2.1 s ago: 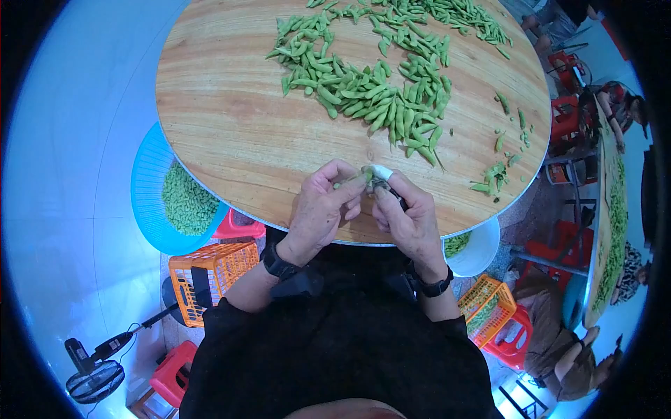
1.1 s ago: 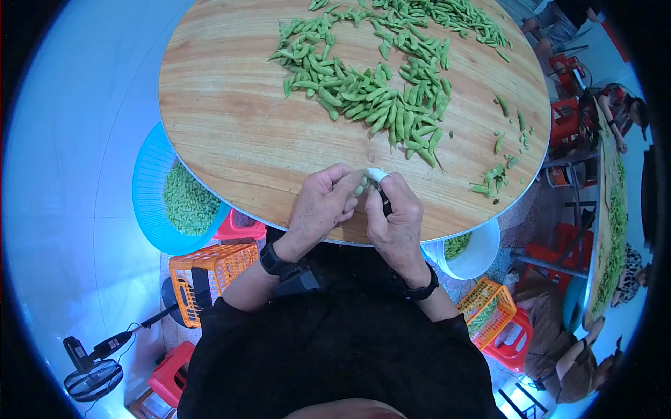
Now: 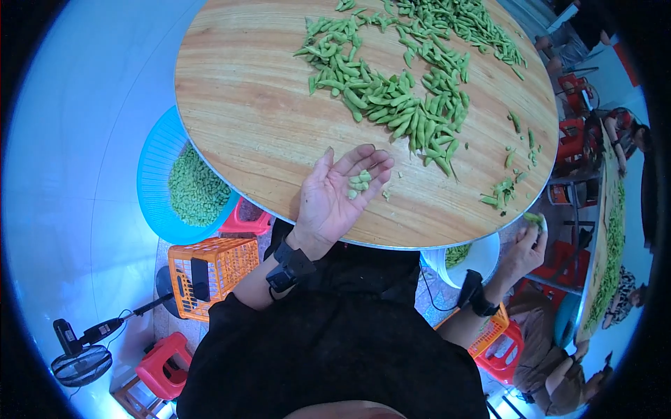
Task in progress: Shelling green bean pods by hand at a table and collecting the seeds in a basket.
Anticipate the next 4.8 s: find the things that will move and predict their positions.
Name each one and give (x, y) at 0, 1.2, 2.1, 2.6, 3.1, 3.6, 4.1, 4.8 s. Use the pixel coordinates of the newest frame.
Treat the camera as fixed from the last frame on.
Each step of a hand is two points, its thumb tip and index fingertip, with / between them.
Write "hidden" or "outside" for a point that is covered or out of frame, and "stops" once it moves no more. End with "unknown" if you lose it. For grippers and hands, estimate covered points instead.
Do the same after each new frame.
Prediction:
small black-handled shelling knife: (535, 237) (482, 211) (400, 192) (400, 199) (402, 202) (408, 197) (402, 203) (524, 248)
green bean pod: hidden (334, 124) (379, 176) (381, 186) (380, 187) (387, 186) (392, 187) (527, 239)
left hand: (332, 148)/(370, 147) (328, 126)/(327, 117) (367, 186)/(369, 175) (373, 198)/(372, 188) (371, 196)/(370, 191) (384, 192)/(383, 177) (380, 183)/(392, 158) (376, 150)/(381, 141)
right hand: (533, 224)/(535, 214) (482, 204)/(487, 185) (384, 187)/(374, 173) (387, 194)/(375, 181) (391, 204)/(377, 186) (397, 196)/(382, 193) (396, 195)/(395, 184) (525, 244)/(535, 231)

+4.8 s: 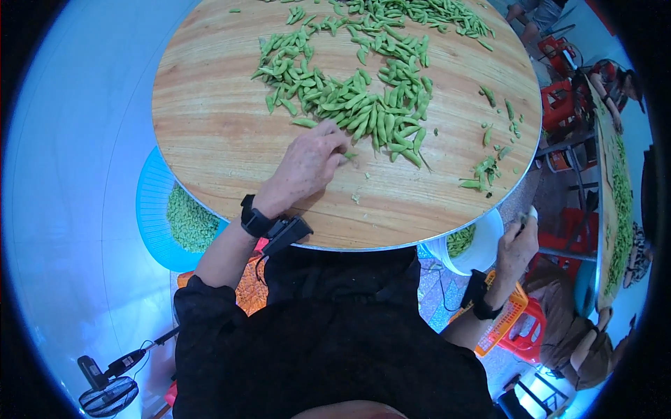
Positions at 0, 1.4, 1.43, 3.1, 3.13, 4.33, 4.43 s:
small black-handled shelling knife: (521, 226) hidden hidden (366, 201) (367, 200) (380, 193) (383, 194)
green bean pod: (347, 155) (351, 185) (348, 185) (344, 178) (346, 178) hidden hidden
green bean pod: (305, 123) (305, 123) (305, 123) (305, 123) (305, 123) (354, 186) (356, 188)
left hand: (341, 155)/(345, 145) (354, 192)/(360, 185) (353, 191)/(360, 182) (342, 182)/(354, 180) (342, 183)/(356, 179) (347, 191)/(349, 185) (347, 195)/(349, 191)
right hand: (521, 222)/(530, 206) (362, 199)/(359, 183) (361, 198)/(357, 181) (359, 190)/(357, 185) (361, 190)/(358, 184) (366, 192)/(354, 179) (367, 192)/(355, 181)

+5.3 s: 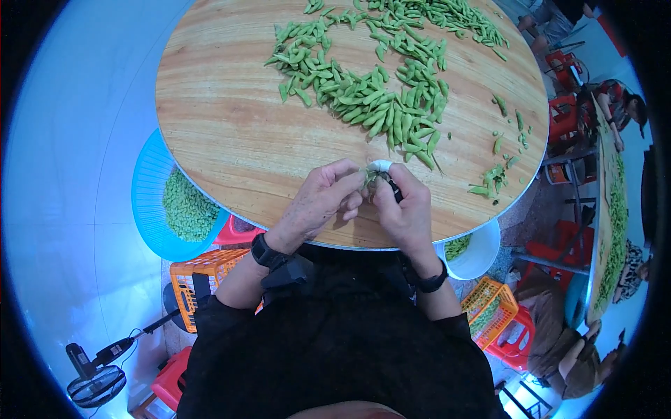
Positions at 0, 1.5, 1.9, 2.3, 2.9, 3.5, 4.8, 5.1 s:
small black-handled shelling knife: (392, 186) (480, 193) (533, 235) (516, 214) (434, 195) (392, 182) (377, 199) (385, 194)
green bean pod: (369, 175) (468, 174) hidden hidden hidden hidden hidden hidden
green bean pod: hidden hidden hidden hidden (337, 146) (366, 165) (368, 173) (363, 170)
bunch of green bean pods: (318, 74) (318, 74) (318, 74) (358, 97) (358, 118) stops
left hand: (361, 175)/(370, 177) (348, 168)/(364, 167) (255, 53)/(259, 53) (330, 92)/(334, 81) (332, 148)/(325, 138) (359, 174)/(354, 171) (363, 170)/(375, 167) (372, 187)/(368, 177)
right hand: (377, 187)/(371, 173) (471, 189)/(471, 173) (532, 230)/(542, 217) (512, 206)/(518, 189) (429, 188)/(427, 166) (376, 179)/(363, 173) (376, 190)/(374, 178) (371, 191)/(374, 172)

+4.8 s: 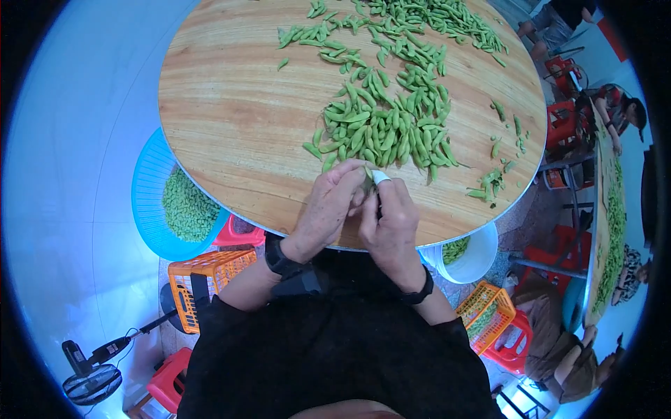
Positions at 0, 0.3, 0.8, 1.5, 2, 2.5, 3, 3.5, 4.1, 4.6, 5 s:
small black-handled shelling knife: (377, 201) (385, 196) (397, 188) (483, 206) (524, 215) (392, 200) (391, 205) (385, 198) (381, 210) (426, 202) (521, 234)
green bean pod: (368, 176) (364, 173) (367, 177) (505, 191) hidden hidden hidden hidden hidden hidden hidden
green bean pod: (329, 161) (329, 161) (329, 161) (329, 161) (327, 163) (356, 193) (362, 195) (367, 204) (364, 195) (402, 180) (515, 224)
handful of shelled beans: hidden hidden (353, 192) (266, 198) hidden hidden hidden hidden hidden hidden hidden
left hand: (363, 172)/(375, 170) (372, 189)/(368, 180) (357, 174)/(372, 174) (258, 179)/(277, 172) (314, 174)/(310, 161) (352, 197)/(346, 191) (355, 204)/(355, 194) (359, 207)/(361, 204) (363, 188)/(375, 187) (352, 185)/(362, 170) (307, 149)/(309, 139)
right hand: (376, 193)/(374, 181) (371, 193)/(375, 175) (378, 188)/(371, 179) (506, 202)/(505, 189) (521, 211)/(529, 196) (380, 198)/(370, 180) (376, 202)/(362, 191) (378, 202)/(364, 196) (374, 203)/(372, 187) (418, 190)/(416, 174) (523, 225)/(528, 216)

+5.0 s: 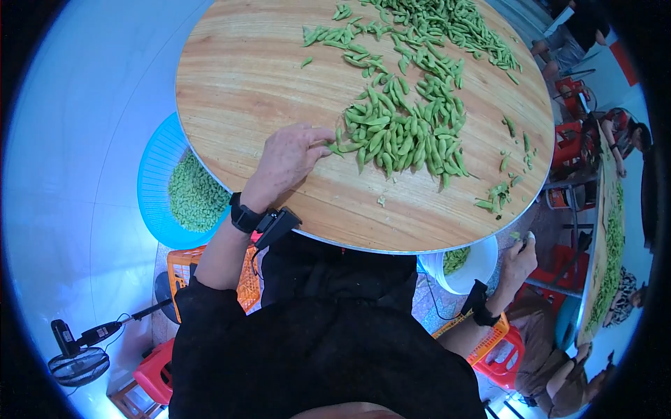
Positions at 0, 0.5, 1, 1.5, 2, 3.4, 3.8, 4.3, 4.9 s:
small black-handled shelling knife: (522, 247) (403, 198) (403, 198) (394, 205) (495, 222) (404, 197) (409, 200) (407, 213) (413, 213)
green bean pod: (334, 149) (384, 179) (379, 188) (376, 188) (497, 193) hidden hidden hidden hidden
green bean pod: hidden hidden hidden hidden (361, 158) (376, 180) (383, 184) (377, 201) (387, 207)
handful of shelled beans: hidden hidden hidden hidden hidden hidden hidden (344, 201) (361, 212)
left hand: (324, 147)/(326, 138) (373, 184)/(372, 187) (367, 182)/(370, 186) (364, 192)/(371, 181) (353, 164)/(349, 156) (365, 185)/(370, 188) (373, 193)/(372, 186) (371, 212)/(367, 208) (384, 220)/(384, 216)
right hand: (525, 238)/(529, 230) (390, 197)/(377, 183) (387, 193)/(375, 183) (377, 201)/(371, 196) (488, 214)/(490, 199) (387, 188)/(377, 174) (394, 192)/(379, 182) (392, 210)/(380, 197) (396, 212)/(386, 201)

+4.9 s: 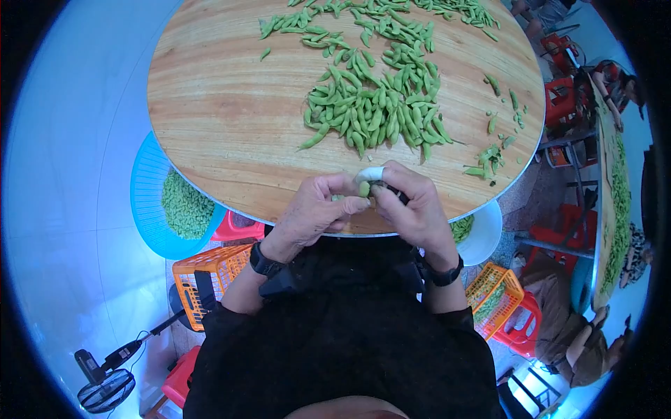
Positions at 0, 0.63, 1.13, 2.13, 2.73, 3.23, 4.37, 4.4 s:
small black-handled shelling knife: (393, 192) (387, 182) (372, 196) (391, 176) (378, 184) (389, 185) (376, 181) (376, 183)
green bean pod: (364, 189) (355, 175) (354, 169) hidden hidden hidden hidden hidden
green bean pod: (315, 137) (315, 137) (315, 137) (343, 156) (354, 175) (361, 172) (358, 156) (359, 157)
handful of shelled beans: (337, 198) hidden hidden (318, 166) hidden hidden hidden hidden
left hand: (362, 203)/(362, 198) (349, 170)/(353, 168) (348, 170)/(361, 169) (335, 164)/(336, 167) (339, 180)/(339, 179) (356, 179)/(352, 179) (350, 159)/(363, 146) (352, 158)/(363, 148)
right hand: (374, 192)/(361, 183) (362, 188)/(364, 165) (362, 185)/(360, 162) (379, 175)/(367, 160) (372, 174)/(353, 170) (374, 188)/(369, 182) (368, 171)/(366, 154) (368, 171)/(366, 155)

